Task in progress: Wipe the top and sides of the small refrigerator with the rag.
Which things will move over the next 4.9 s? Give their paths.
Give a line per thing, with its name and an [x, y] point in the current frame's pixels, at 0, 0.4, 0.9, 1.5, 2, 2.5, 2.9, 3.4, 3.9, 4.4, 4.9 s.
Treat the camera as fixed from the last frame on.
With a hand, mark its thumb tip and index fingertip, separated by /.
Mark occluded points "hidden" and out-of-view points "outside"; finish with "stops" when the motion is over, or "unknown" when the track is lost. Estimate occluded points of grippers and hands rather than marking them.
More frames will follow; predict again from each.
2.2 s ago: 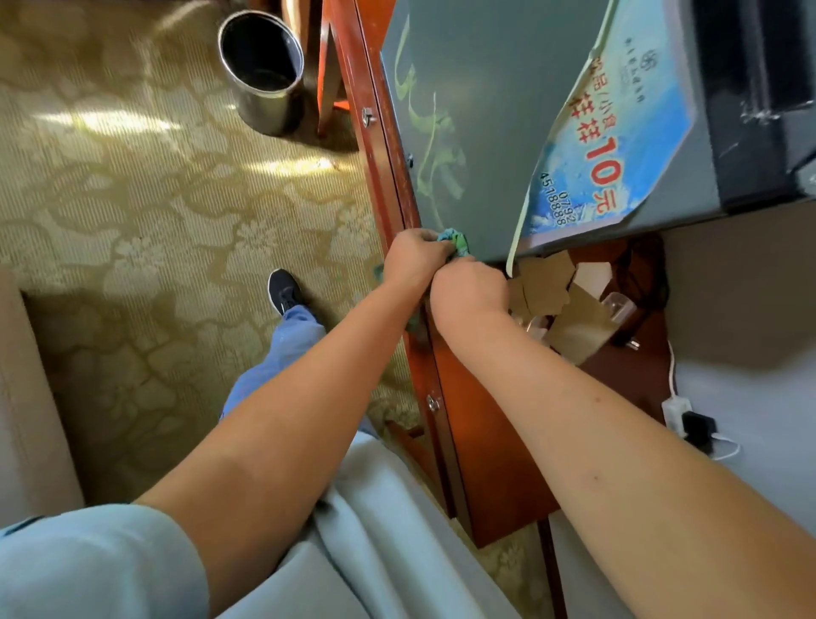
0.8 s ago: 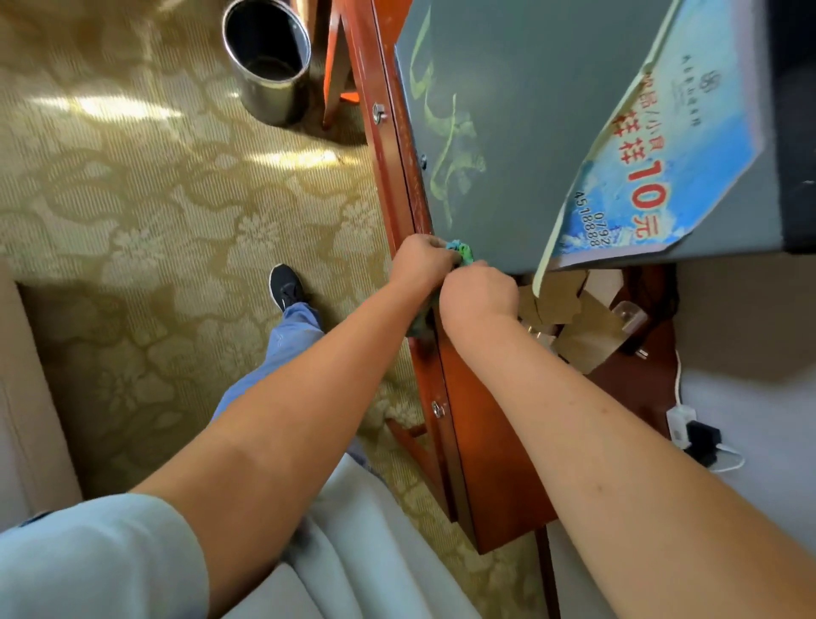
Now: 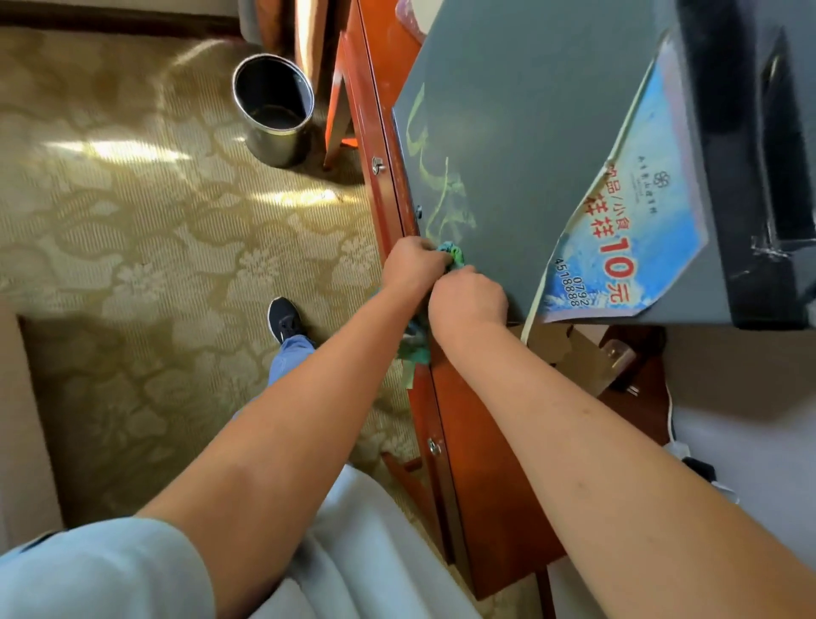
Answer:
blue-green rag: [449, 255] [432, 265] [424, 248] [420, 228] [432, 215] [460, 230] [468, 208] [447, 257] [437, 231] [452, 175] [431, 224]
left hand: [447, 259]/[440, 270] [432, 270]/[432, 276] [422, 253]/[425, 256] [417, 234]/[418, 240] [428, 220]/[428, 227] [457, 233]/[455, 241] [461, 213]/[455, 223] [448, 262]/[447, 266] [435, 237]/[437, 239] [450, 184]/[448, 188] [431, 236]/[432, 240]
right hand: [459, 285]/[462, 274] [438, 292]/[441, 283] [429, 276]/[430, 269] [428, 255]/[426, 255] [439, 244]/[436, 247] [462, 269]/[460, 266] [471, 253]/[470, 246] [460, 291]/[457, 291] [445, 261]/[440, 262] [464, 213]/[457, 211] [442, 254]/[439, 254]

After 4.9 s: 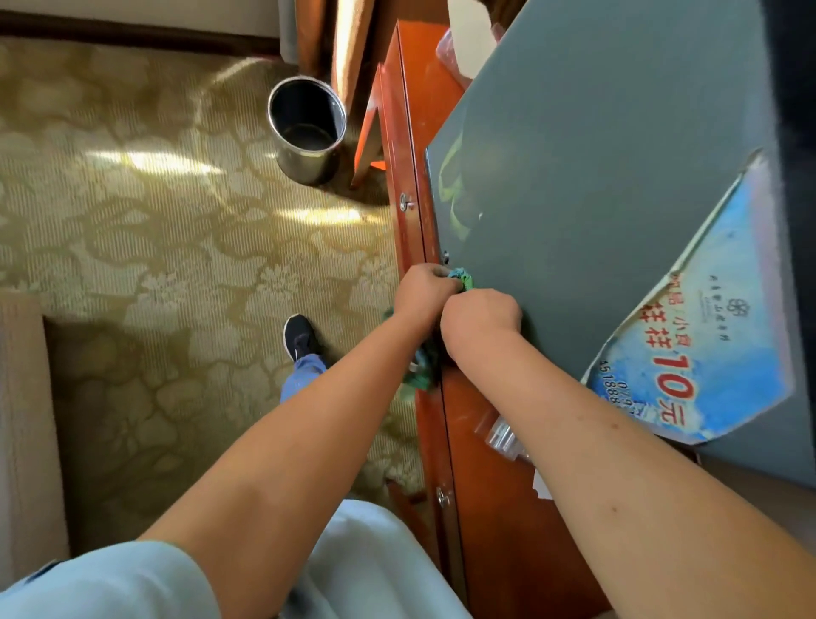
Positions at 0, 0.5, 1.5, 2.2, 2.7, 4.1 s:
blue-green rag: [459, 278] [406, 205] [444, 251] [380, 236] [382, 137] [380, 161]
left hand: [458, 288]/[458, 292] [463, 228]/[462, 233] [443, 261]/[445, 260] [443, 240]/[441, 243] [444, 175]/[445, 175] [432, 179]/[435, 180]
right hand: [469, 315]/[465, 311] [473, 254]/[469, 254] [450, 279]/[450, 279] [455, 250]/[453, 246] [452, 189]/[451, 188] [439, 191]/[438, 199]

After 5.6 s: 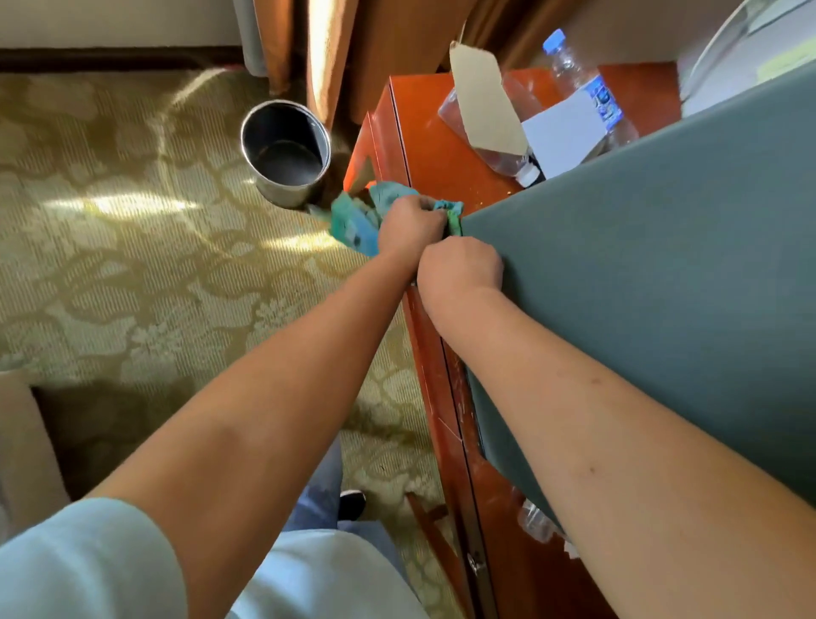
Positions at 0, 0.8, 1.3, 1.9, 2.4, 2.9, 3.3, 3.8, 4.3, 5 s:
blue-green rag: [389, 208] [447, 328] [468, 402] [494, 493] outside outside hidden hidden hidden hidden
left hand: [439, 215]/[445, 223] [448, 319]/[450, 327] [460, 378]/[464, 383] [490, 477]/[487, 484] [497, 599]/[497, 603] outside unknown
right hand: [448, 254]/[443, 255] [463, 382]/[458, 375] [475, 469]/[466, 458] [490, 563]/[488, 540] outside outside unknown

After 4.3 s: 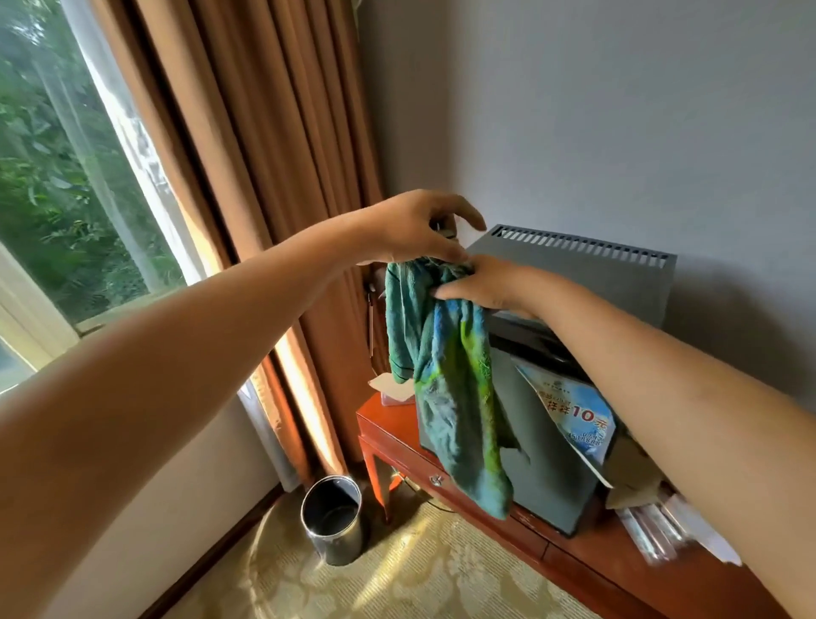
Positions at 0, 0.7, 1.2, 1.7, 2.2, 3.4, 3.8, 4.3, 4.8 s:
blue-green rag: [449, 364] [490, 255] [466, 260] [471, 248] [478, 204] [506, 251] [508, 271] [493, 253] [490, 252]
left hand: [469, 254]/[482, 225] [447, 188]/[462, 241] [449, 186]/[462, 214] [414, 170]/[433, 183] [405, 133]/[419, 111] [431, 209]/[448, 214] [425, 244]/[451, 246] [452, 190]/[477, 188] [446, 182]/[474, 179]
right hand: [431, 293]/[433, 287] [505, 152]/[498, 165] [502, 163]/[500, 190] [528, 149]/[521, 170] [574, 127]/[562, 99] [605, 191]/[585, 168] [623, 241]/[567, 234] [552, 264]/[528, 244] [523, 213]/[514, 212]

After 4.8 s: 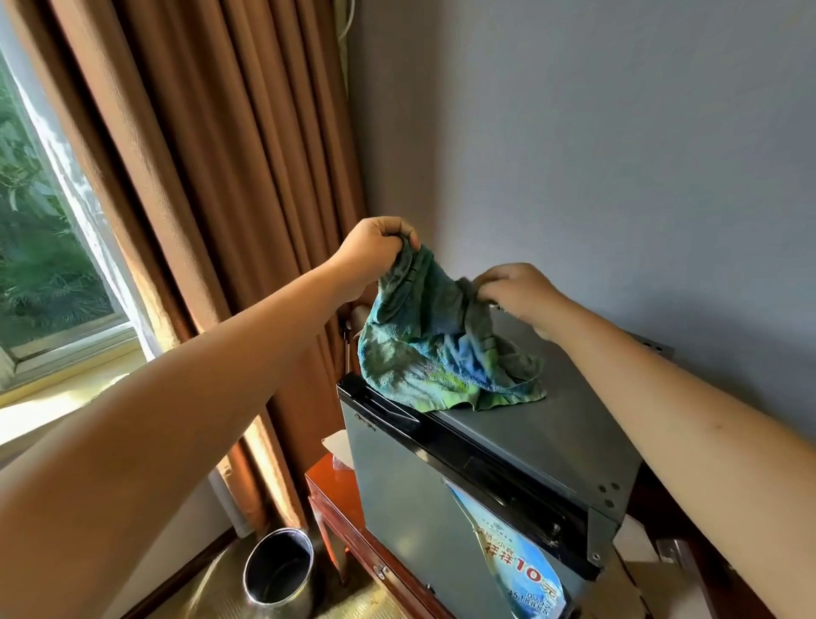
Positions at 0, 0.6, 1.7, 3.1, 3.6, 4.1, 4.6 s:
blue-green rag: [433, 340] [430, 342] [450, 280] [489, 330] [502, 327] [478, 372] [468, 389]
left hand: [383, 252]/[416, 252] [379, 230]/[407, 219] [319, 209]/[336, 197] [426, 301]/[425, 298] [434, 274]/[433, 284] [445, 301]/[440, 315] [420, 345]/[438, 327]
right hand: [479, 293]/[469, 291] [485, 349]/[488, 324] [552, 174]/[548, 182] [551, 316]/[548, 283] [568, 287]/[574, 298] [470, 301]/[475, 312] [478, 357]/[487, 334]

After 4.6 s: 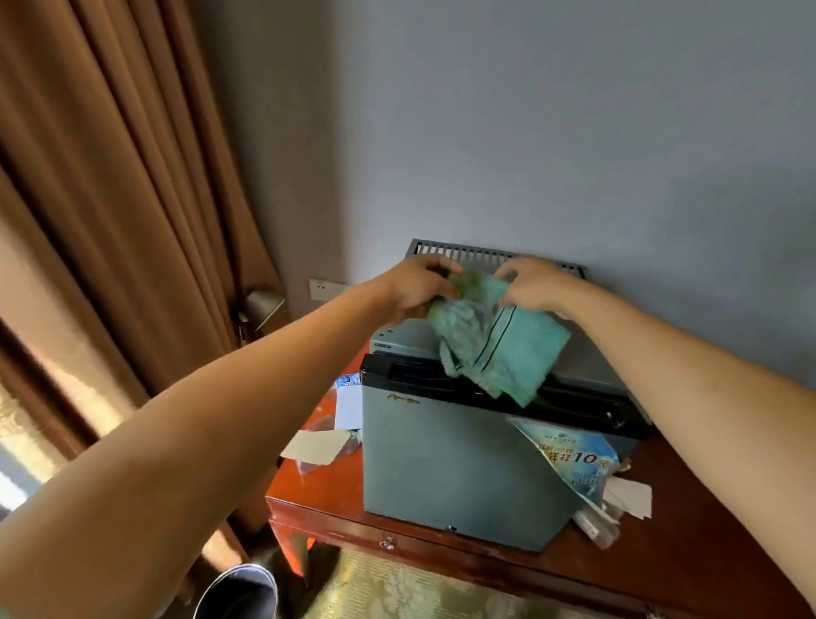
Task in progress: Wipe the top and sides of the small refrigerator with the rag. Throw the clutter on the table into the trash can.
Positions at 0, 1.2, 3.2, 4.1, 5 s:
blue-green rag: [495, 334] [472, 317] hidden hidden hidden
left hand: [453, 303]/[461, 282] [313, 361]/[317, 362] [302, 445]/[302, 441] [305, 439]/[306, 436] [307, 443]/[307, 435]
right hand: [504, 301]/[497, 280] [313, 349]/[312, 352] [355, 425]/[356, 438] [361, 430]/[366, 432] [348, 423]/[361, 406]

